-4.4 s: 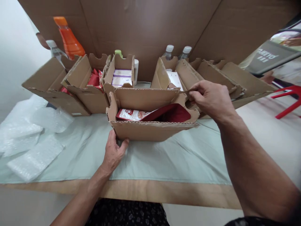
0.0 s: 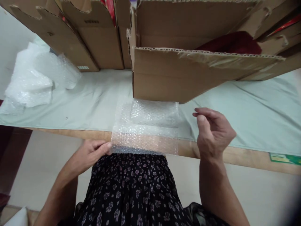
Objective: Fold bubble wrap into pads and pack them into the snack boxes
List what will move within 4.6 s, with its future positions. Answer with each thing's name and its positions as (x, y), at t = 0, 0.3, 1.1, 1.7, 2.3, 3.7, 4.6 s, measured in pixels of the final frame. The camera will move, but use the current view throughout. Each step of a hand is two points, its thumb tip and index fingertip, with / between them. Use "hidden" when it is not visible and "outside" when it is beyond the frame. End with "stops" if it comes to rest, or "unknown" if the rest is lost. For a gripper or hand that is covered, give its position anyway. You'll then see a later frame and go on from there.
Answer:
bubble wrap sheet: (146, 127) (148, 127) (146, 129) (156, 136) (157, 130) (148, 139) (148, 127)
left hand: (111, 143)/(108, 155) (124, 134)/(127, 127) (119, 150)/(127, 134) (126, 137)/(126, 139) (131, 123)/(127, 117) (137, 150)/(145, 132) (139, 142)/(140, 138)
right hand: (198, 114)/(195, 111) (168, 129)/(164, 123) (176, 149)/(171, 146) (184, 157)/(188, 149) (186, 138)/(187, 133) (163, 161)/(152, 149) (156, 143)/(151, 138)

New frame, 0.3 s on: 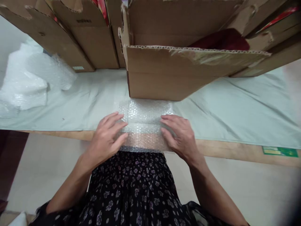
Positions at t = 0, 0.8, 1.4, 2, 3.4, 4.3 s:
bubble wrap sheet: (145, 126) (143, 128) (152, 134) (154, 128) (145, 138) (145, 125)
left hand: (121, 133)/(124, 126) (117, 149)/(124, 133) (124, 136)/(124, 138) (128, 122)/(124, 116) (135, 149)/(142, 130) (137, 141)/(137, 137)
right hand: (164, 127)/(161, 121) (173, 146)/(169, 144) (181, 154)/(184, 145) (182, 135)/(184, 130) (160, 159)/(149, 147) (154, 142)/(149, 136)

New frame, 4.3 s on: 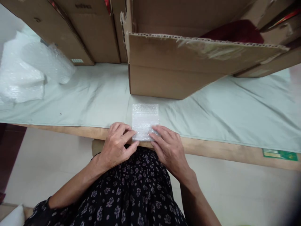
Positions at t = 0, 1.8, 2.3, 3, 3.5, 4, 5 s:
cardboard box with dark red snack pouch: (190, 45) (190, 45) (190, 45) (177, 56) (182, 51) (172, 59) (152, 80)
bubble wrap sheet: (145, 122) (149, 143) (171, 108) (198, 63) (177, 72) outside outside
left hand: (136, 138)/(137, 134) (147, 146)/(151, 146) (142, 64)/(161, 10) (134, 81)/(144, 78) (138, 89)/(149, 61) (149, 85)/(137, 54) (139, 131)/(119, 104)
right hand: (154, 140)/(149, 134) (154, 146)/(151, 137) unknown

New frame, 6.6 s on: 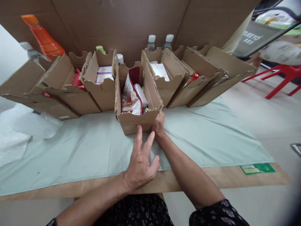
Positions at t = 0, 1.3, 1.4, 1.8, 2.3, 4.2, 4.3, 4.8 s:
cardboard box with dark red snack pouch: (137, 100) (135, 86) (135, 86) (136, 83) (138, 82) (136, 65) stops
cardboard box with purple-white packs: (103, 82) (103, 82) (103, 82) (103, 82) (103, 82) (137, 118) (133, 110) (130, 108)
bubble wrap sheet: hidden hidden hidden hidden hidden outside outside (2, 148)
left hand: (154, 155)/(154, 132) (146, 128)/(146, 110) (147, 129)/(146, 110) (150, 130)/(149, 112) (150, 132)/(151, 119) (108, 140)/(104, 123) (105, 137)/(103, 120) (16, 145)/(13, 134)

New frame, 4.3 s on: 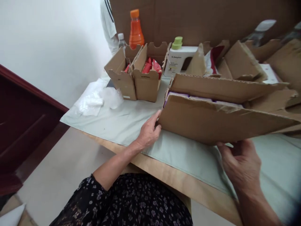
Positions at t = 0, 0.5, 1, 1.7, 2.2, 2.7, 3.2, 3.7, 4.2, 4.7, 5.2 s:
cardboard box with purple-white packs: (216, 112) (208, 109) (213, 110) stops
bubble wrap sheet: (91, 109) (93, 105) (100, 114) (184, 164) (188, 162) (178, 158) (181, 162) (184, 166) (181, 163) (185, 161) (184, 161)
left hand: (160, 127)/(163, 111) (97, 107)/(98, 99) (96, 113)/(96, 115) (163, 139)/(167, 143) (162, 142)/(158, 141) (161, 143)/(145, 146) (149, 137)/(142, 143) (160, 141)/(164, 131) (150, 137)/(148, 139) (148, 141)/(151, 128) (163, 148)/(169, 136)
right hand: (217, 141)/(227, 138) (211, 141)/(218, 146) unknown

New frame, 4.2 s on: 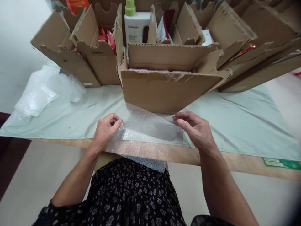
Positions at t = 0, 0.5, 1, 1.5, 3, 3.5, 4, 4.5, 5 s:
bubble wrap sheet: (146, 136) (150, 132) (148, 133) (149, 136) (145, 136) (143, 134) (147, 135) (148, 131) (149, 130)
left hand: (121, 121)/(120, 123) (121, 124)/(121, 111) (135, 127)/(138, 115) (134, 133)/(133, 120) (128, 153)/(135, 143) (124, 146)/(129, 147) (123, 138)/(125, 139) (124, 129)/(123, 132) (124, 127)/(124, 124)
right hand: (177, 118)/(175, 116) (177, 116)/(179, 108) (160, 125)/(159, 112) (164, 129)/(164, 119) (159, 160)/(158, 148) (163, 155)/(157, 151) (171, 145)/(169, 148) (170, 133)/(169, 135) (171, 129)/(170, 127)

